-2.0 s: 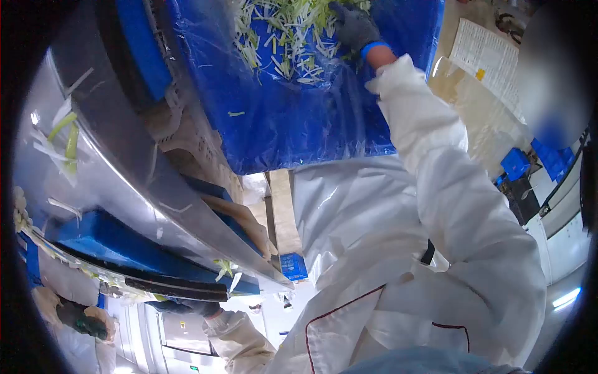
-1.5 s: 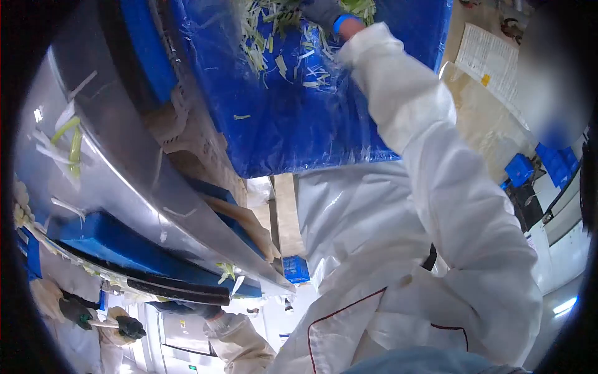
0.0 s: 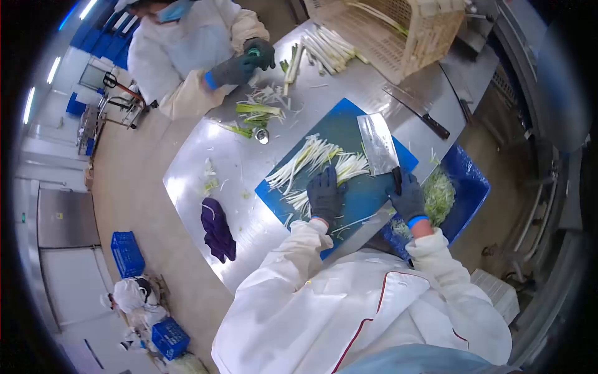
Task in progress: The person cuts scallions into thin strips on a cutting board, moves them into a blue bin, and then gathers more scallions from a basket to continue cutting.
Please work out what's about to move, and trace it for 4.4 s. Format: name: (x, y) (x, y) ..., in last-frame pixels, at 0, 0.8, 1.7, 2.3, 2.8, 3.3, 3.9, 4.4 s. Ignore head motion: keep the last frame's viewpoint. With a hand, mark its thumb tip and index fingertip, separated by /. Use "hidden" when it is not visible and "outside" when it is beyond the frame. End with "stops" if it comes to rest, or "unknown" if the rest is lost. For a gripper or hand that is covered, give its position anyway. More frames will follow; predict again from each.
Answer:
steel cleaver with black handle: (380, 150) (383, 161) (377, 158) (354, 162) (352, 170) (346, 152) (325, 171) (328, 181)
bunch of white scallion strips: (329, 180) (336, 183) (328, 175) (322, 180) (318, 186) (327, 180) (329, 176) (331, 177)
left hand: (344, 185)/(331, 167) (323, 152)/(302, 136) (358, 177)/(332, 151) (348, 189)/(322, 159) (342, 185)/(327, 164) (337, 192)/(311, 164) (334, 192)/(319, 172) (306, 188)/(301, 179)
right hand: (394, 191)/(406, 167) (397, 198)/(399, 177) (389, 187)/(393, 176) (379, 201)/(380, 183) (372, 198)/(376, 192) (365, 185)/(370, 179) (348, 203)/(351, 194) (353, 212)/(356, 203)

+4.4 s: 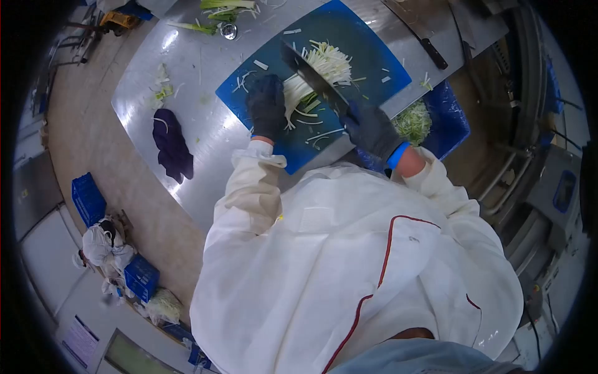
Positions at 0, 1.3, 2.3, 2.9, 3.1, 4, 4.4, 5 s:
steel cleaver with black handle: (314, 79) (284, 91) (281, 107) (357, 55) (349, 57) (343, 70) (345, 56) (414, 82)
bunch of white scallion strips: (313, 77) (312, 77) (308, 82) (303, 87) (303, 87) (305, 83) (323, 75) (410, 103)
left hand: (282, 87)/(276, 76) (280, 103)/(275, 93) (266, 113)/(262, 103) (246, 113)/(240, 107) (257, 109)/(248, 107) (275, 101)/(262, 88) (317, 90)/(300, 69) (417, 118)/(405, 83)
right hand: (342, 119)/(346, 109) (315, 126)/(318, 117) (310, 145)/(313, 135) (369, 84)/(371, 78) (380, 99)/(380, 91) (386, 104)/(384, 90) (388, 69)/(380, 55) (454, 99)/(448, 86)

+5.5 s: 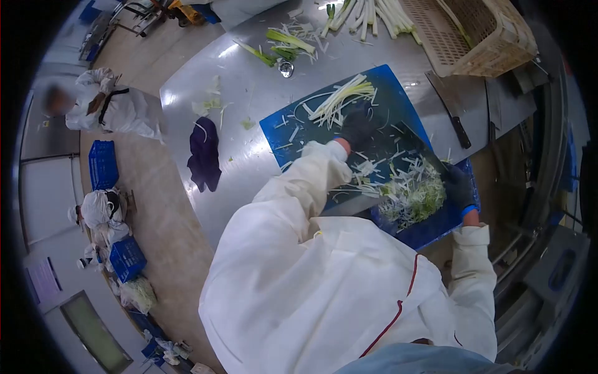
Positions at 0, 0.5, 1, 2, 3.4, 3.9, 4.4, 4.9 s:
steel cleaver with black handle: (419, 150) (396, 142) (407, 124) stops
bunch of pale scallion strips: (342, 99) (349, 120) (348, 142) stops
long thin scallion stalk: (255, 52) (255, 52) (255, 52) (252, 51) (235, 65) stops
thick pale green scallion piece: (291, 41) (291, 41) (291, 41) (293, 45) (225, 85) stops
short dark green scallion top: (285, 53) (285, 53) (285, 53) (278, 51) hidden (245, 83) stops
left hand: (381, 122)/(369, 104) (354, 133)/(353, 111) (312, 95)/(308, 84) (289, 47)/(293, 36) (253, 70)/(248, 66) (323, 71)/(327, 60) (320, 38)/(316, 28) (279, 70)/(276, 62)
right hand: (443, 177)/(444, 166) (401, 177)/(401, 174) (405, 151)/(407, 146) (405, 151)/(403, 152) stops

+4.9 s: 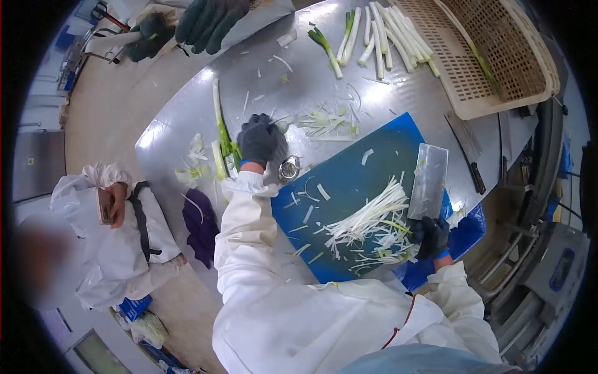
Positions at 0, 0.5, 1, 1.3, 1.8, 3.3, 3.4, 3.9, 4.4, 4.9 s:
short scallion with dark green leaves: (327, 50) (327, 49) (264, 69) (302, 90) (353, 66) (365, 79) stops
loose scallion scraps: (323, 122) (323, 122) (323, 122) (323, 122) (323, 122) (323, 122) (323, 122) (312, 93) stops
left hand: (279, 128)/(273, 116) (347, 79)/(338, 70) (265, 91)/(261, 93) (280, 115)/(278, 113) (328, 93)/(333, 86) (301, 156)/(298, 148) (311, 151)/(310, 141) (298, 94)/(299, 85) (285, 111)/(283, 98) (303, 203)/(295, 181)

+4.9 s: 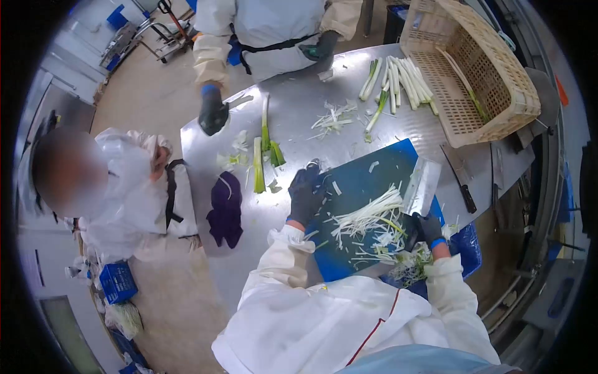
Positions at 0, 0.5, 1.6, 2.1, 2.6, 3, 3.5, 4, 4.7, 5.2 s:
loose scallion scraps: (332, 120) (332, 120) (332, 120) (332, 120) (336, 115) (337, 114) (338, 113) (355, 108) (383, 178) hidden
left hand: (321, 186)/(318, 167) (321, 238)/(319, 224) (347, 206)/(344, 200) (342, 172)/(335, 172) (332, 126)/(325, 115) (305, 119)/(306, 118) (320, 125)/(316, 114) (351, 115)/(350, 107) (369, 196)/(371, 178) (358, 117)/(351, 107)
right hand: (415, 218)/(421, 219) (415, 330)/(379, 340) (411, 223)/(429, 211) (411, 223)/(429, 209) (411, 224)/(428, 210) (412, 223)/(427, 208) (411, 224)/(428, 209) (411, 222)/(429, 208) (420, 221)/(433, 211) (418, 224)/(433, 212)

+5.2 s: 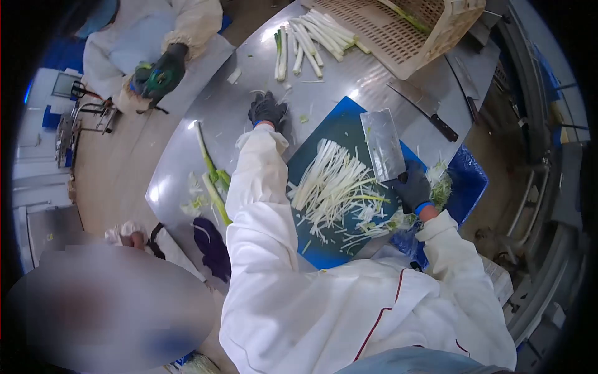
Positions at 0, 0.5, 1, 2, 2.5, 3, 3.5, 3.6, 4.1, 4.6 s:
steel cleaver with black handle: (383, 148) (382, 147) (384, 148) (421, 167) (459, 172) (449, 205) (441, 199) (414, 181) (370, 160) (374, 157)
bunch of pale scallion strips: (340, 189) (340, 189) (340, 189) (331, 192) (331, 189) (331, 189) (330, 178) (328, 177) (337, 192) (342, 192)
bunch of green and white scallion strips: hidden hidden hidden hidden hidden hidden hidden hidden (294, 193) (304, 171)
left hand: (281, 104)/(270, 96) (312, 89)/(312, 86) (307, 169)/(306, 164) (387, 215)/(375, 189) (380, 240)/(388, 218) (419, 207)/(424, 199) (360, 186)/(334, 161) (350, 186)/(324, 163) (356, 215)/(341, 194) (321, 166)/(311, 154)
right hand: (396, 183)/(407, 163) (395, 179)/(406, 162) (392, 176)/(402, 153) (430, 199)/(435, 190) (463, 202)/(468, 192) (468, 232)/(469, 219) (456, 231)/(460, 219) (434, 215)/(437, 201) (390, 195)/(391, 181) (393, 190)/(397, 182)

